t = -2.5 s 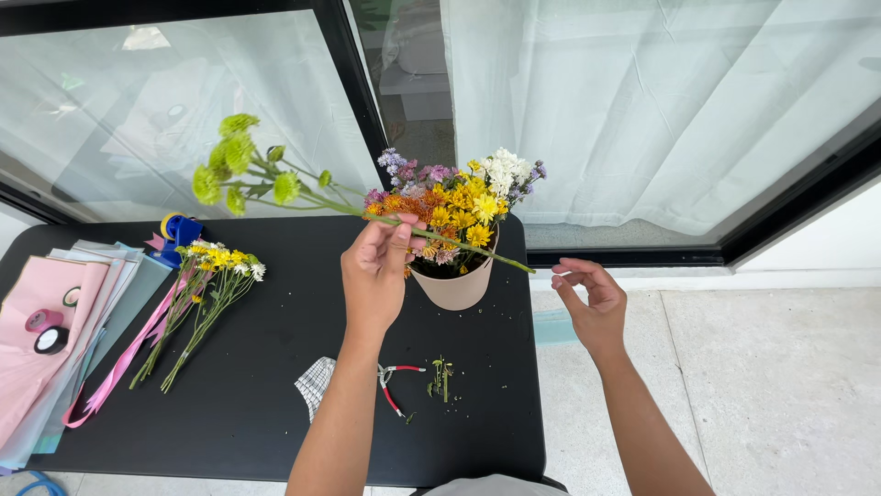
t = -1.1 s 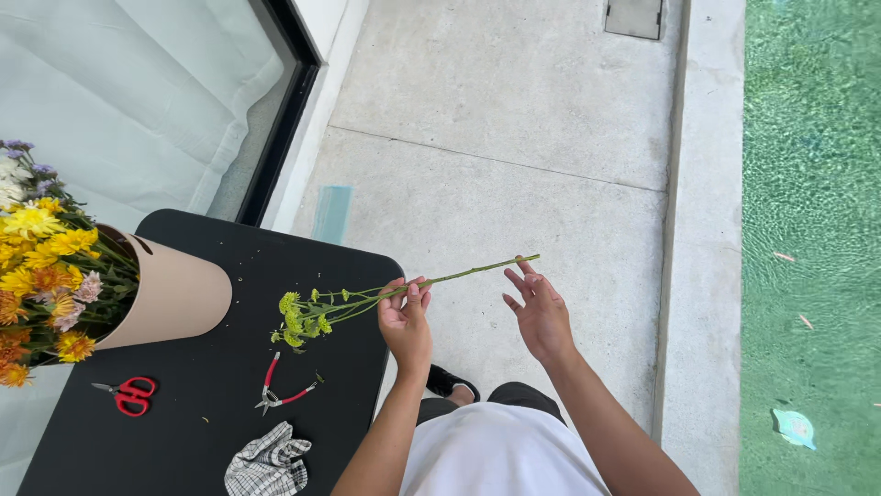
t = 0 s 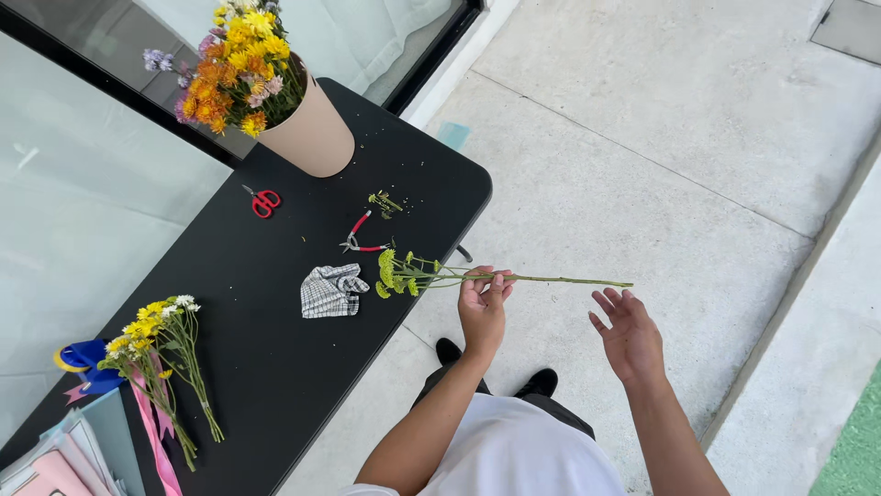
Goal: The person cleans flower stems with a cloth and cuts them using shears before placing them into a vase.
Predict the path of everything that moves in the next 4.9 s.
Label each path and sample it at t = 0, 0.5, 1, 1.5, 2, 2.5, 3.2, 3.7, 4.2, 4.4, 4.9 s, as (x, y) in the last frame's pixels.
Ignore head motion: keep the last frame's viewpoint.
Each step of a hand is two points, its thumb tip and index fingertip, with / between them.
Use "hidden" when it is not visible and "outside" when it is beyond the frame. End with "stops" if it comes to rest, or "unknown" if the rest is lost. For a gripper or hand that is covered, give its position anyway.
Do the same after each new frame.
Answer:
green chrysanthemum stem: (475, 278) (356, 295) (238, 350) (151, 398) (122, 380) (122, 311) (78, 341) (104, 305) (114, 310) (105, 309) (110, 287)
checkered cloth: (332, 291) (332, 291) (332, 291) (318, 295) (307, 286) (258, 317) (290, 324) (251, 340) (284, 316) (289, 294) (272, 321)
left hand: (496, 277)/(488, 271) (378, 292)/(376, 284) (260, 338)/(254, 328) (170, 379)/(166, 371) (151, 364)/(151, 349) (163, 303)/(163, 292) (112, 328)/(116, 313) (153, 299)/(160, 285) (158, 298)/(161, 286) (131, 301)/(139, 288) (146, 287)/(144, 266)
right hand: (627, 292)/(618, 295) (460, 300)/(463, 278) (322, 321)/(323, 321) (328, 314)/(309, 283) (294, 288)/(298, 281) (247, 306)/(238, 299) (285, 315)/(283, 308) (258, 317)/(247, 306) (288, 297)/(284, 293) (293, 283)/(289, 273) (279, 299)/(271, 292)

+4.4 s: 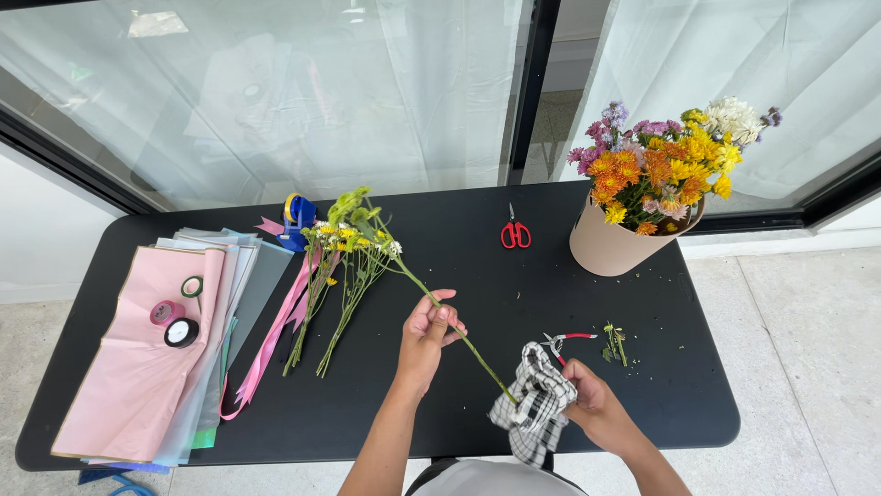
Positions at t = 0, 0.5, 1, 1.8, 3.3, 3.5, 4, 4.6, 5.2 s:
green chrysanthemum stem: (421, 288) (440, 276) (414, 277) (378, 278) (449, 307) (460, 314) (405, 332) (393, 328) (378, 300)
checkered cloth: (534, 402) (496, 403) (531, 388) (535, 417) (528, 387) (528, 387) (506, 406) (498, 354) (576, 363)
left hand: (445, 305)/(453, 294) (465, 306)/(476, 284) (437, 299)/(445, 276) (404, 302)/(405, 276) (456, 305)/(453, 296) (499, 329)/(484, 308) (481, 346)/(475, 338) (464, 356)/(457, 353) (450, 330)/(445, 330)
right hand: (550, 402)/(561, 398) (521, 395)/(524, 385) (549, 409)/(555, 395) (554, 428)/(550, 416) (533, 371)/(533, 360) (554, 364)/(549, 356) (508, 388)/(509, 368) (516, 358)/(508, 330) (580, 369)/(584, 351)

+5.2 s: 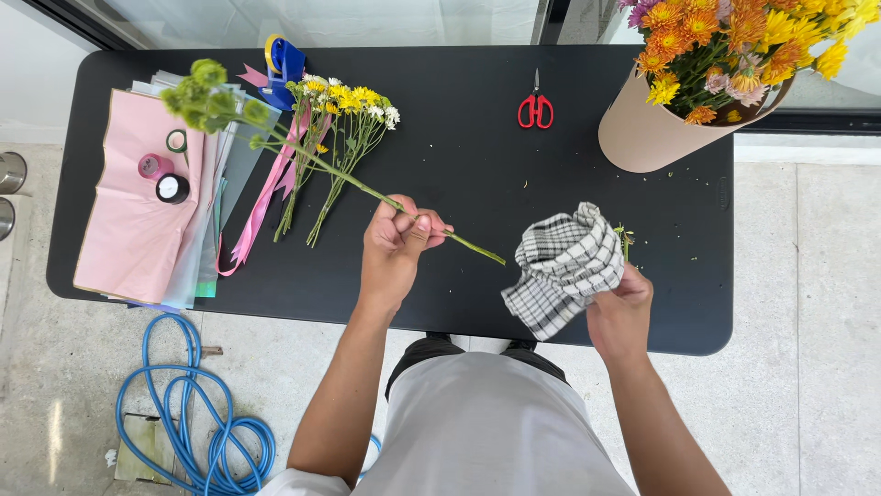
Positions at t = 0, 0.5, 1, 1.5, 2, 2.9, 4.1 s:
green chrysanthemum stem: (337, 174) (272, 183) (340, 228) (389, 215) (466, 207) (566, 222) (549, 223)
checkered cloth: (566, 267) (500, 290) (504, 262) stops
red-handled pruning shears: (566, 241) (566, 241) (566, 241) (566, 259) (612, 278) (678, 298) (663, 292)
left hand: (424, 216)/(417, 216) (393, 213)/(388, 212) (426, 252)/(420, 254) (489, 261)/(448, 241) (559, 237)/(516, 217) (643, 255)/(598, 233) (622, 253)/(582, 233)
right hand: (569, 274)/(578, 255) (539, 303)/(520, 275) (540, 273)/(537, 245) (567, 282)/(579, 255) (602, 294)/(600, 280) (650, 320)/(669, 291) (640, 311)/(646, 296)

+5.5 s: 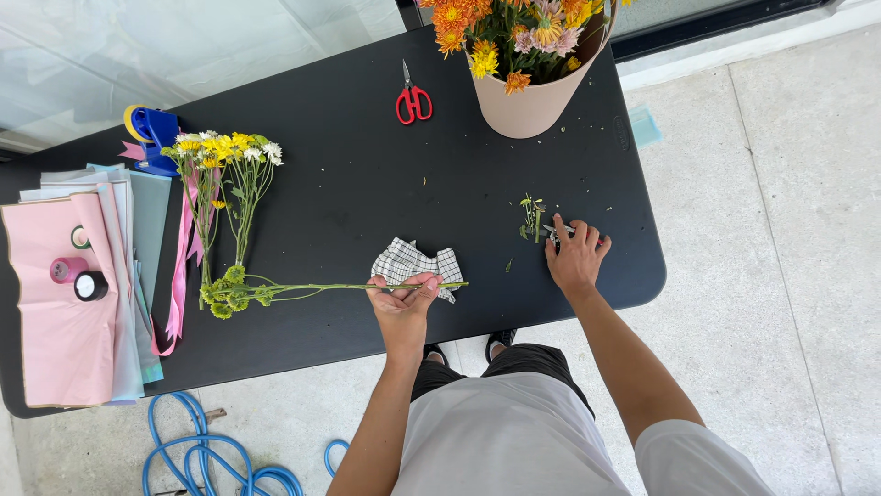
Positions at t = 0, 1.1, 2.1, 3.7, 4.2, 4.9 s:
green chrysanthemum stem: (330, 287) (308, 289) (317, 212) (308, 224) stops
left hand: (433, 280)/(389, 282) (427, 297)/(380, 293) (338, 307)/(338, 296) (375, 370)/(386, 366) (475, 365)/(483, 359) (577, 292)/(586, 286)
right hand: (550, 241)/(556, 223) (478, 273)/(469, 260) (415, 337)/(414, 327) unknown

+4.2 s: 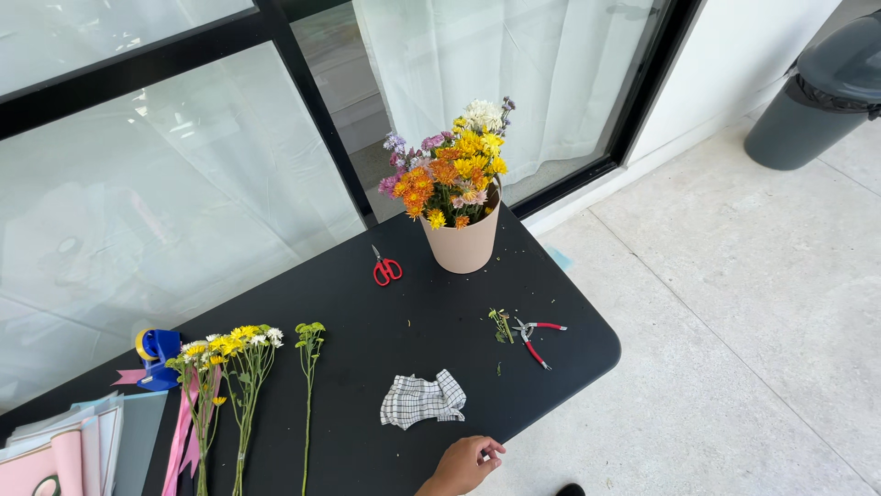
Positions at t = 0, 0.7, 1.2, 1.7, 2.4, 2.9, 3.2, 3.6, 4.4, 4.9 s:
yellow chrysanthemum stem: hidden hidden hidden hidden (473, 186) (487, 161) (494, 103) (499, 83) (503, 76) (560, 186)
left hand: (500, 460)/(505, 454) (550, 350)/(554, 346) (509, 295)/(513, 284) (497, 223)/(503, 207) (472, 221)/(453, 202) (476, 217)/(446, 200) (474, 220)/(453, 203) (471, 223)/(456, 201) (516, 158)/(482, 143) (616, 227)/(587, 233)

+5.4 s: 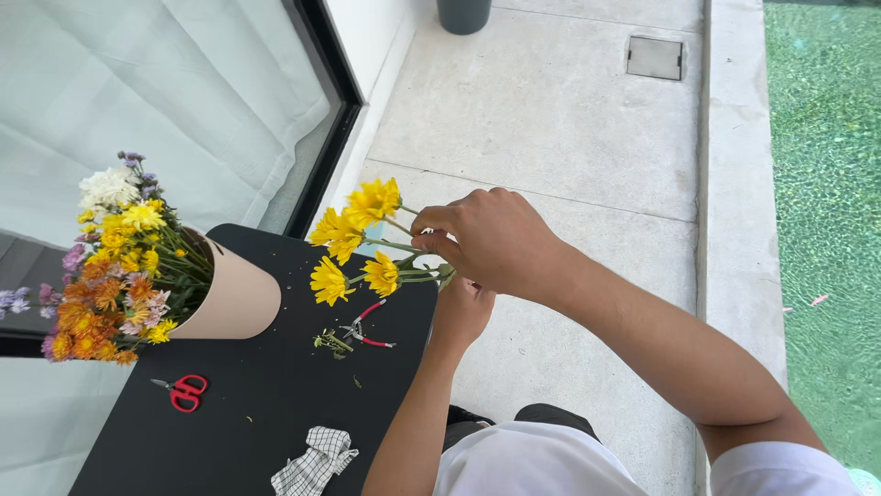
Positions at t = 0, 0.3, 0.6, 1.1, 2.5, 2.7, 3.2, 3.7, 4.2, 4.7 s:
checkered cloth: (314, 463) (314, 463) (314, 463) (314, 463) (314, 463) (314, 463) (314, 463) outside outside outside
yellow chrysanthemum stem: (410, 262) (497, 281) (551, 325) (564, 321) (457, 436) outside outside outside outside outside
left hand: (493, 282)/(496, 286) (556, 285)/(562, 281) (580, 314)/(581, 311) (596, 316)/(596, 313) (507, 418)/(503, 408) (453, 467)/(442, 458) outside outside outside outside
right hand: (435, 236)/(432, 232) (642, 269)/(660, 282) (697, 332)/(702, 348) (708, 323)/(698, 317) (565, 388)/(555, 382) (499, 431)/(491, 428) outside outside/(296, 475) outside outside

